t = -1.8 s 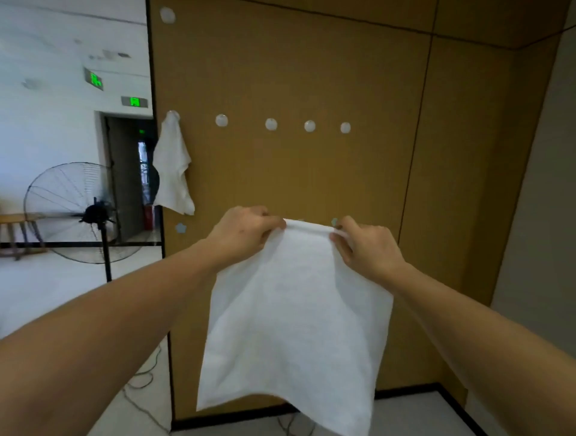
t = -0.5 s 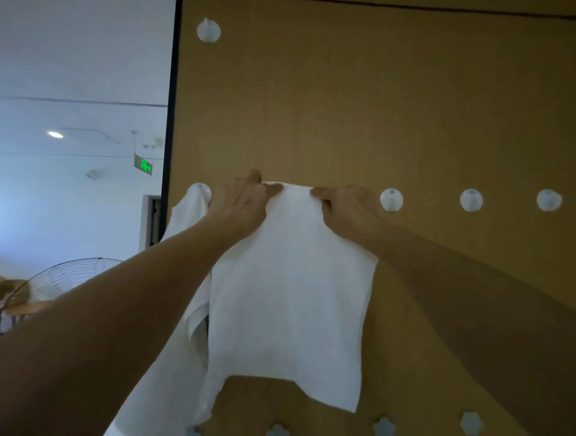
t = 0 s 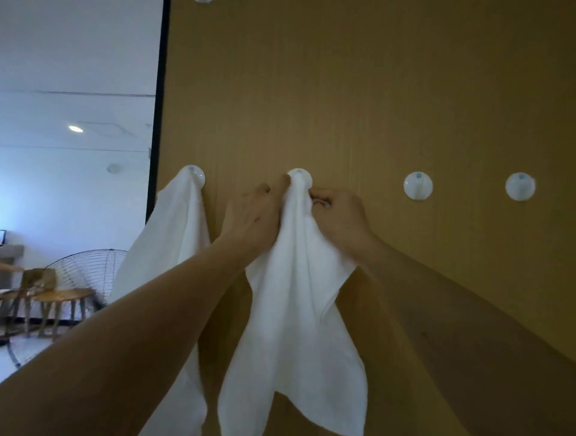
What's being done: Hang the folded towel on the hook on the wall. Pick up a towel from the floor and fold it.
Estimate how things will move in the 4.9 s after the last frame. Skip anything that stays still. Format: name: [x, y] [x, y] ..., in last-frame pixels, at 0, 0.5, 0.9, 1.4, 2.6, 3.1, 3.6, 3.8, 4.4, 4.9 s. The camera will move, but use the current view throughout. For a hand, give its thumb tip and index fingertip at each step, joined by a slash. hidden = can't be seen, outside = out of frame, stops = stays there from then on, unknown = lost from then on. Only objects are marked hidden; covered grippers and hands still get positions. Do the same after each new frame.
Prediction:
white towel: [297, 310] [303, 315] [283, 325] [257, 342] hidden hidden hidden hidden hidden hidden
left hand: [281, 201]/[282, 180] [298, 209]/[301, 222] [285, 218]/[286, 208] [271, 285]/[281, 256] unknown
right hand: [317, 201]/[298, 196] [301, 210]/[302, 227] [304, 235]/[302, 215] [320, 331]/[336, 276] unknown

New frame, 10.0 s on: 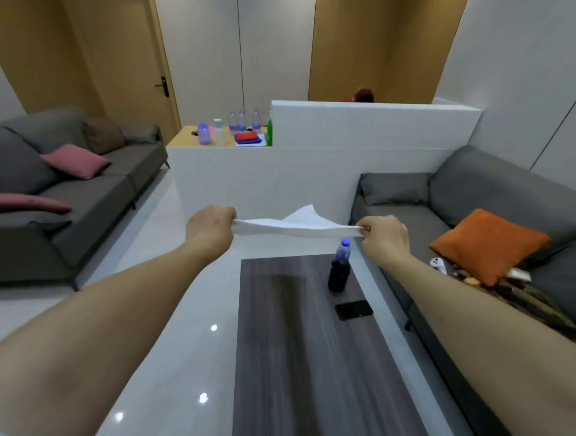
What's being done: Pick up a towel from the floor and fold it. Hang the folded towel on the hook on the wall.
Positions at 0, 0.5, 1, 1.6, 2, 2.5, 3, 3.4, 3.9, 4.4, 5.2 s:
white towel: [301, 223] [323, 361] outside outside [326, 428] [317, 423] [317, 422] [319, 427] outside hidden hidden
left hand: [216, 226]/[230, 224] [252, 412]/[266, 407] outside outside [267, 398]/[272, 397] outside outside [285, 435]/[286, 421] outside unknown
right hand: [368, 235]/[359, 230] [408, 404]/[395, 396] outside outside [367, 391]/[363, 383] outside outside [352, 431]/[347, 417] outside unknown

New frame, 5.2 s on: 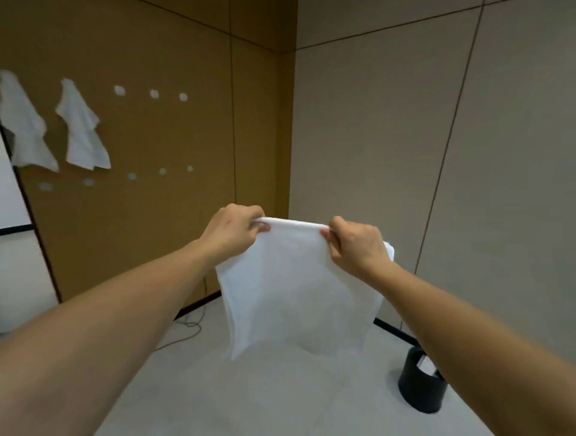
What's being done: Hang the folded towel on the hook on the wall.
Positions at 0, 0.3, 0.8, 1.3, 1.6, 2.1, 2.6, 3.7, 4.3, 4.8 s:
white towel: [299, 288] [255, 254] [201, 210] [180, 184] [175, 169] [156, 154] [126, 126] [131, 135] [130, 128] [130, 128]
left hand: [268, 223]/[262, 227] [224, 193]/[220, 200] [171, 158]/[165, 165] [152, 141]/[151, 146] [149, 128]/[149, 128] [130, 119]/[138, 116] [103, 91]/[111, 83] [120, 109]/[118, 103] [134, 121]/[136, 115] [202, 129]/[206, 124]
right hand: [329, 229]/[341, 236] [274, 199]/[283, 205] [207, 163]/[214, 167] [185, 147]/[191, 150] [180, 133]/[182, 133] [159, 123]/[157, 120] [128, 90]/[125, 85] [133, 112]/[130, 109] [149, 127]/[151, 119] [213, 137]/[218, 128]

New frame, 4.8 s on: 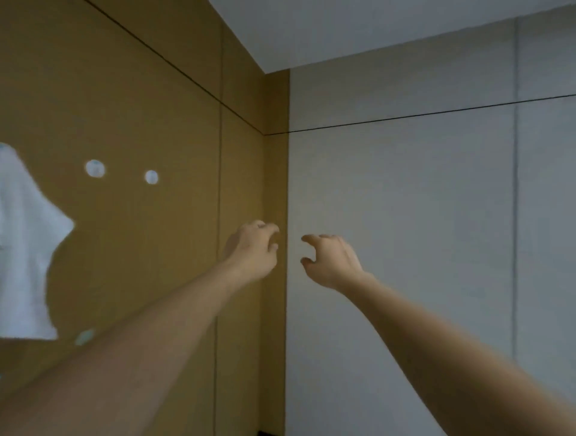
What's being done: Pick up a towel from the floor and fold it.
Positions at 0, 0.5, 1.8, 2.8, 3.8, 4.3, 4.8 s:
left hand: [275, 241]/[278, 228] outside unknown
right hand: [303, 259]/[303, 235] outside unknown

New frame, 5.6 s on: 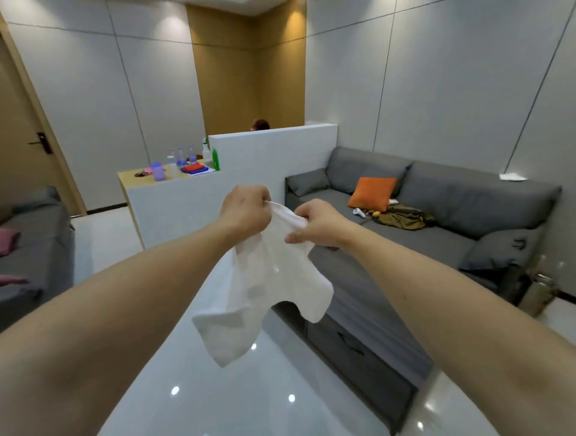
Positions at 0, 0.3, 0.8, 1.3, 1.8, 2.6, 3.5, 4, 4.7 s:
white towel: [265, 279] [318, 247] [329, 209] [341, 216] [380, 217] [341, 219] [341, 198] [382, 257] [400, 291]
left hand: [259, 202]/[269, 205] [294, 187]/[303, 192] [324, 151]/[330, 142] [335, 166]/[330, 165] [393, 165]/[384, 155] [311, 168]/[309, 170] [321, 187]/[324, 188] [382, 275]/[381, 277] [376, 279]/[375, 281]
right hand: [285, 239]/[300, 232] [338, 215]/[353, 216] [324, 168]/[327, 161] [362, 165]/[363, 168] [384, 163]/[381, 161] [358, 156]/[357, 157] [372, 180]/[370, 181] [425, 247]/[423, 247] [425, 260]/[425, 262]

